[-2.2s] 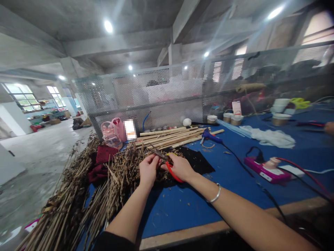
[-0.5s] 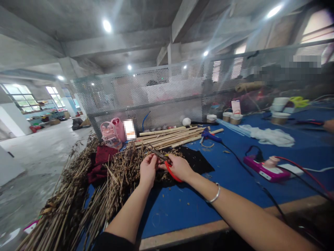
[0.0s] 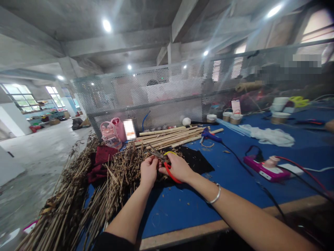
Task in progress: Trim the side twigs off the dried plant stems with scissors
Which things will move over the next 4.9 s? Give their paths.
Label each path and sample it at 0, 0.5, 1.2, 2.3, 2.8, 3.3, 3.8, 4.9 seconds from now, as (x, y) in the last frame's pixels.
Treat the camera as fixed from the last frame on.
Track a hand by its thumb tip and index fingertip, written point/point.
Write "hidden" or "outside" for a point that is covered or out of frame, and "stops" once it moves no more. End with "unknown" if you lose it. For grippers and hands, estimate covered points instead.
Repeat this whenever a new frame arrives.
red and yellow handled scissors: (166, 162) (166, 163) (167, 163) (166, 163) (166, 162) (166, 163) (166, 163) (176, 152)
short dried plant stem: (157, 158) (157, 158) (157, 159) (154, 157) (155, 157) (153, 156) (153, 156) (146, 163)
left hand: (159, 157)/(160, 159) (158, 157)/(161, 160) (158, 157)/(159, 159) (156, 156)/(157, 159) (155, 156)/(157, 157) (155, 156)/(158, 157) (155, 157)/(159, 159) (147, 164)/(144, 162)
right hand: (161, 168)/(166, 161) (160, 167)/(167, 162) (161, 170)/(167, 161) (161, 168)/(168, 163) (161, 169)/(167, 162) (161, 169)/(166, 162) (161, 168)/(168, 164) (172, 156)/(175, 156)

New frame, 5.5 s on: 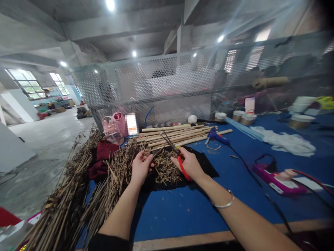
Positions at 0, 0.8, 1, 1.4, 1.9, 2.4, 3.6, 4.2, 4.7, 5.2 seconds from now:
red and yellow handled scissors: (178, 155) (173, 164) (176, 165) (176, 163) (182, 155) (181, 156) (181, 156) (182, 155) (176, 163) (176, 162)
short dried plant stem: (149, 155) (156, 156) (156, 155) (157, 156) hidden hidden hidden hidden hidden hidden
long dried plant stem: hidden hidden hidden hidden hidden hidden (141, 206) (155, 167) (163, 158) (175, 178)
left hand: (154, 155)/(150, 151) (158, 154)/(159, 158) (157, 154)/(158, 157) (158, 155)/(161, 160) (159, 158)/(155, 151) (147, 163)/(146, 156) (138, 206)/(139, 210) (154, 170)/(155, 163) (160, 149)/(162, 150) (174, 164)/(177, 167)
right hand: (173, 159)/(176, 158) (168, 167)/(169, 166) (169, 167)/(171, 169) (170, 168)/(172, 168) (174, 159)/(177, 159) (174, 159)/(177, 159) (174, 159)/(176, 160) (176, 158)/(178, 158) (170, 166)/(172, 164) (169, 169)/(172, 162)

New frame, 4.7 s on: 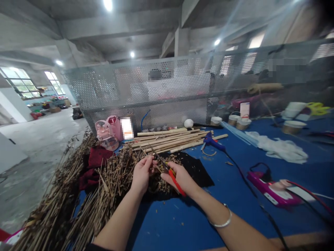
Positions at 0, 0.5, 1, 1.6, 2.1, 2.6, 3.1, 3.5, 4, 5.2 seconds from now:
long dried plant stem: (157, 167) (169, 190) (172, 193) (171, 191) (171, 191) (170, 190) (169, 190) stops
left hand: (154, 158)/(157, 158) (168, 175)/(172, 177) (169, 177)/(173, 177) (169, 176)/(174, 180) (169, 176)/(173, 180) (168, 176)/(173, 182) (167, 176)/(170, 181) (166, 175)/(167, 180) (166, 174)/(164, 180) (164, 172)/(166, 177)
right hand: (164, 175)/(166, 173) (163, 179)/(167, 171) (163, 180)/(167, 172) (161, 180)/(168, 177) (163, 182)/(167, 174) (164, 182)/(170, 178) (163, 183)/(168, 174) (163, 180)/(170, 178) (164, 181)/(169, 174) (162, 183)/(167, 177)

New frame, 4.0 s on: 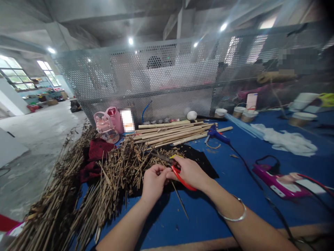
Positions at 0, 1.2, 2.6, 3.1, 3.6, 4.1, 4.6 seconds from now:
left hand: (171, 167)/(168, 173) (168, 165)/(170, 170) (166, 164)/(167, 167) (167, 165)/(169, 168) (166, 164)/(168, 166) (165, 163)/(168, 168) (163, 163)/(165, 166)

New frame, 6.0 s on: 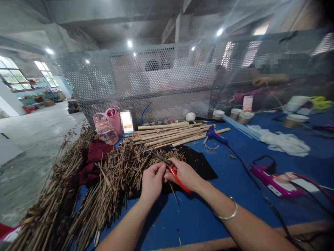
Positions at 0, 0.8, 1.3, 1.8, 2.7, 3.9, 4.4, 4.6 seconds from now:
red and yellow handled scissors: (171, 167) (170, 169) (174, 159) (175, 217) (186, 154) (182, 164) (172, 159) (170, 165)
long dried plant stem: (169, 181) (167, 179) (158, 176) hidden hidden hidden hidden hidden
thin dried plant stem: hidden hidden hidden hidden hidden (155, 158) (156, 162) (158, 164)
left hand: (167, 165)/(170, 167) (164, 164)/(164, 165) (155, 159)/(156, 162) (147, 156)/(148, 157) (171, 191)/(168, 191) (155, 155)/(157, 159) (153, 156)/(156, 160) (156, 158)/(158, 164)
right hand: (165, 176)/(170, 170) (163, 175)/(170, 169) (169, 165)/(175, 166) (179, 231)/(180, 226) (178, 160)/(182, 160) (176, 168)/(181, 169) (166, 163)/(170, 162) (166, 173)/(169, 165)

